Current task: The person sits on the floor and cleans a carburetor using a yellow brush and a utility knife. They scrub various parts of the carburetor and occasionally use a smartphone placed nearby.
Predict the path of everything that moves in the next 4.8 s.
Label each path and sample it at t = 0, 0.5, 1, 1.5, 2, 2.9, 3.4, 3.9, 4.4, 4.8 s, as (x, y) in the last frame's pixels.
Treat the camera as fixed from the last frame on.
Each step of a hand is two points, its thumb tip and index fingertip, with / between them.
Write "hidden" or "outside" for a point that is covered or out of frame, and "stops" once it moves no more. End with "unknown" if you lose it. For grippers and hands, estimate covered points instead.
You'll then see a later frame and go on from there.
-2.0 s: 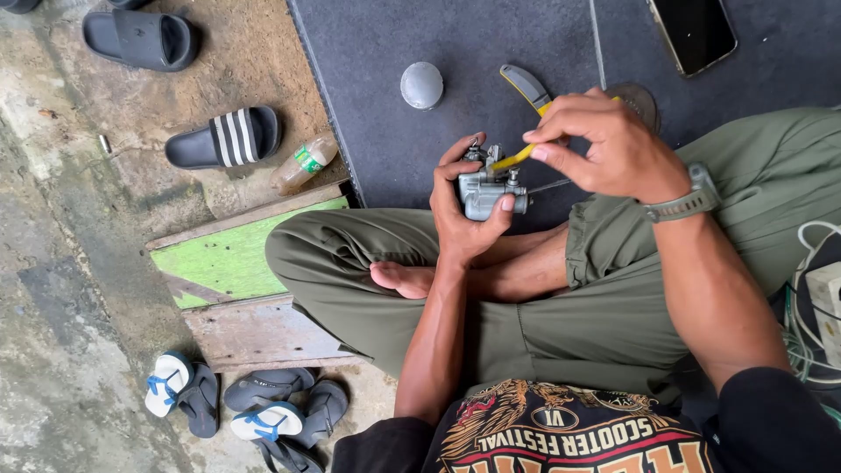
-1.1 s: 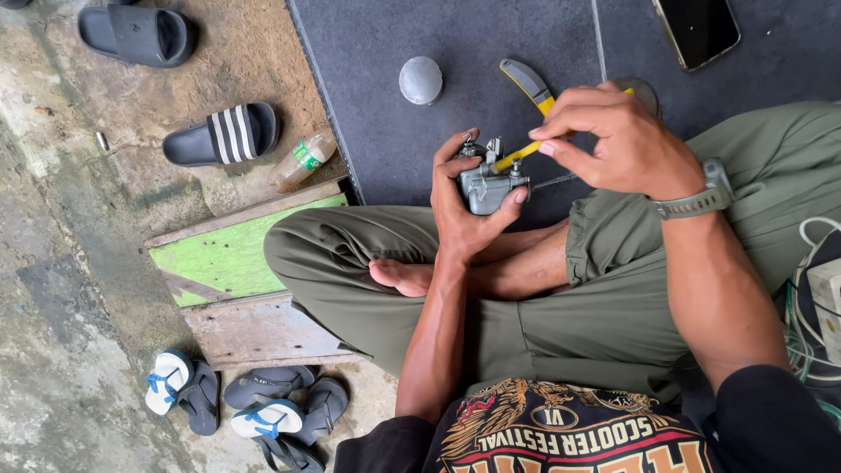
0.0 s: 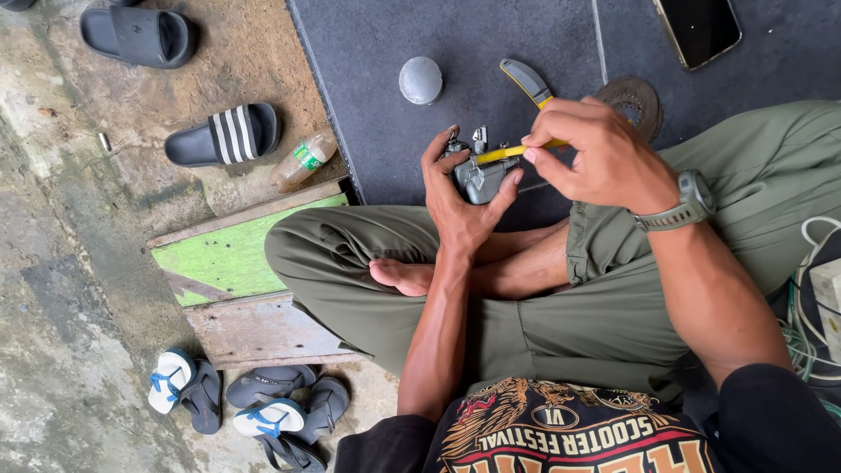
yellow brush: (528, 148) (539, 150) (547, 142) (540, 144) (516, 155) (519, 154) (515, 158) (531, 148) (539, 147) (542, 147)
right hand: (536, 150)/(538, 156) (538, 153)/(539, 156) (531, 150)/(540, 147) (523, 155)/(530, 157) (510, 161)/(521, 167) (510, 164)/(520, 165) (509, 164)/(521, 173) (522, 157)/(533, 160) (524, 156)/(535, 159) (529, 154)/(541, 160)

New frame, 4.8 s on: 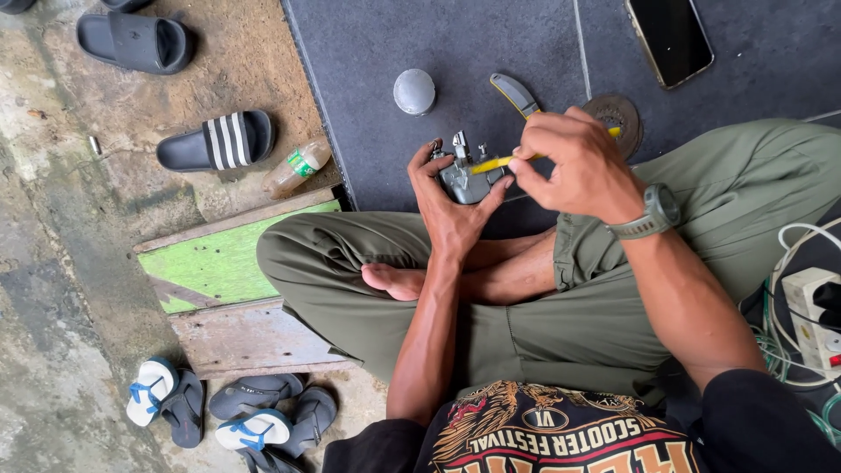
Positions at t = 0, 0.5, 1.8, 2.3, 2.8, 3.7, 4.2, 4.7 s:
yellow brush: (531, 155) (521, 160) (526, 156) (524, 160) (535, 154) (550, 132) (541, 142) (529, 151)
left hand: (511, 180)/(450, 159) (509, 180)/(450, 159) (513, 180)/(451, 157) (511, 178)/(451, 157) (511, 179)/(451, 158) (493, 179)/(445, 157) (453, 167)/(446, 158) (444, 166)/(442, 157)
right hand: (519, 161)/(530, 167) (513, 165)/(521, 172) (513, 161)/(524, 167) (513, 165)/(524, 173) (523, 161)/(539, 167) (533, 132)/(540, 129) (531, 152)/(543, 154) (513, 157)/(528, 159)

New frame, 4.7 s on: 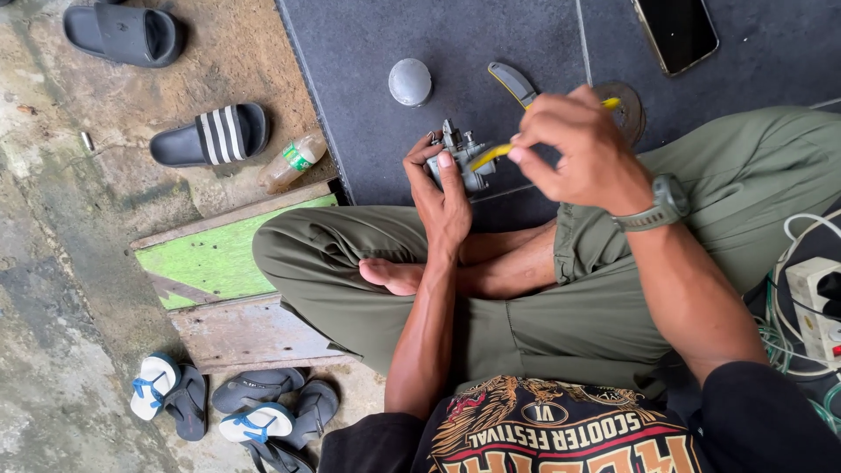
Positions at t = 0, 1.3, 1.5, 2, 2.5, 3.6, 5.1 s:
silver metal carburetor: (460, 164) (466, 167) (466, 168) (446, 159) (438, 159) (431, 161) (449, 167)
yellow brush: (528, 142) (551, 123) (534, 136) (527, 144) (510, 148) (512, 155) (484, 152)
left hand: (442, 159)/(439, 149) (445, 158)/(446, 152) (448, 160)/(445, 154) (430, 154)/(404, 130) (416, 157)/(393, 135) (418, 164)/(387, 144) (432, 160)/(422, 143)
right hand: (512, 149)/(527, 150) (534, 131)/(546, 134) (515, 146)/(528, 148) (513, 152)/(519, 145) (493, 154)/(502, 157) (492, 155)/(504, 157) (480, 158)/(484, 159)

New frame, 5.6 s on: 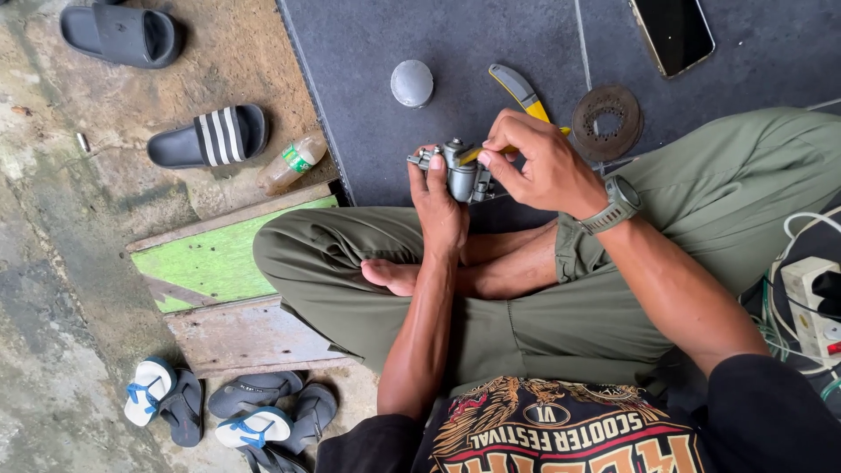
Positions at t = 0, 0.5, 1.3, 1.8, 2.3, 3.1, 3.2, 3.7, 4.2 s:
silver metal carburetor: (460, 172) (465, 175) (472, 186) (473, 172) (467, 160) stops
yellow brush: (499, 148) (509, 148) (536, 130) (532, 131) (526, 136) (523, 138) (531, 129) (533, 132) (535, 134)
left hand: (435, 160)/(433, 149) (438, 158)/(443, 150) (437, 156)/(476, 149) (443, 159)/(454, 155) (485, 171)/(454, 156) (488, 169)/(448, 162) (484, 170)/(448, 164) (488, 169)/(451, 163) (491, 169)/(453, 161)
right hand: (485, 152)/(491, 157) (487, 152)/(492, 152) (508, 133)/(517, 130) (508, 139)/(514, 136) (499, 146)/(509, 144) (499, 149)/(509, 147) (509, 136)/(524, 138) (508, 141)/(519, 145) (508, 143)/(516, 146)

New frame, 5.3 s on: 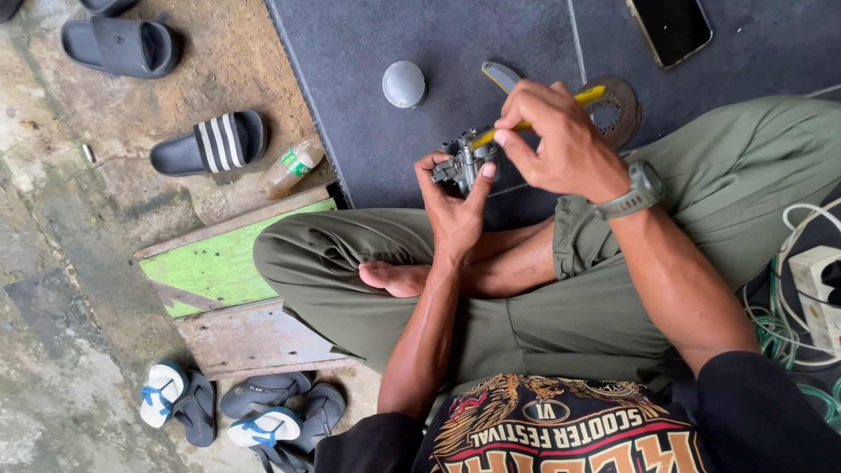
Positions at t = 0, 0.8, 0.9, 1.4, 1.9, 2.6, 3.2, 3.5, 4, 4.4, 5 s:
yellow brush: (524, 124) (522, 133) (529, 123) (525, 130) (526, 131) (529, 128) (528, 137) (531, 126) (507, 132) (508, 158) (508, 158)
left hand: (487, 169)/(449, 162) (486, 167)/(448, 159) (483, 167)/(446, 160) (485, 167)/(448, 160) (484, 166)/(447, 158) (485, 167)/(447, 154) (485, 165)/(448, 150) (487, 163)/(442, 146) (467, 156)/(430, 144) (466, 160)/(433, 145) (454, 166)/(432, 149)
right hand: (501, 133)/(511, 135) (501, 143)/(505, 139) (506, 133)/(516, 135) (499, 141)/(509, 141) (504, 142)/(513, 141) (507, 135)/(514, 135) (504, 137)/(512, 139) (510, 133)/(509, 129) (504, 137)/(499, 126) (508, 135)/(509, 119) (634, 79)/(694, 39)

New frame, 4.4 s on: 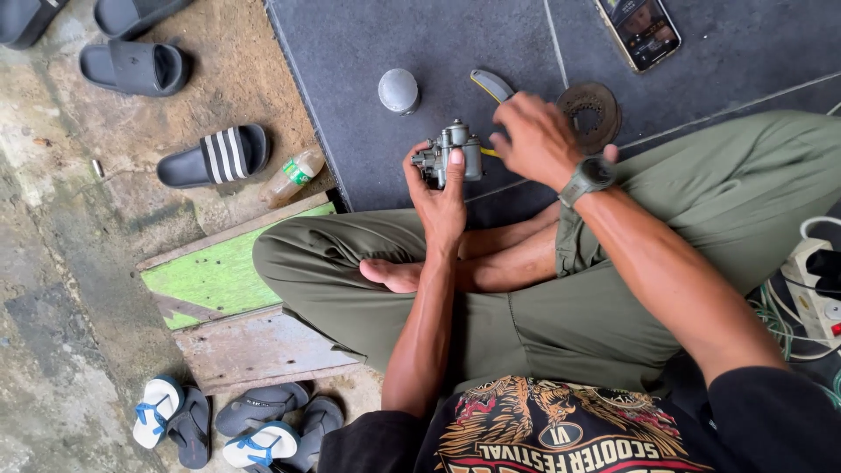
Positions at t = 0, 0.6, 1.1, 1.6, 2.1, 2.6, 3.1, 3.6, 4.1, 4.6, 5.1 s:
yellow brush: (494, 154) (494, 154) (494, 154) (494, 154) (505, 124) (521, 140) (497, 152) stops
left hand: (458, 155)/(426, 143) (446, 160)/(426, 147) (448, 160)/(429, 145) (435, 153)/(416, 139) (429, 152)/(413, 138) (453, 170)/(429, 133) (453, 153)/(443, 132) (445, 156)/(443, 131) stops
right hand: (497, 137)/(497, 121) (613, 85)/(665, 47) (610, 90)/(679, 37) (483, 169)/(483, 139) (510, 131)/(507, 119) (510, 134)/(499, 131) (527, 102)/(535, 98) (613, 68)/(634, 17) (629, 61)/(671, 17) (627, 74)/(671, 43) (626, 81)/(667, 46)

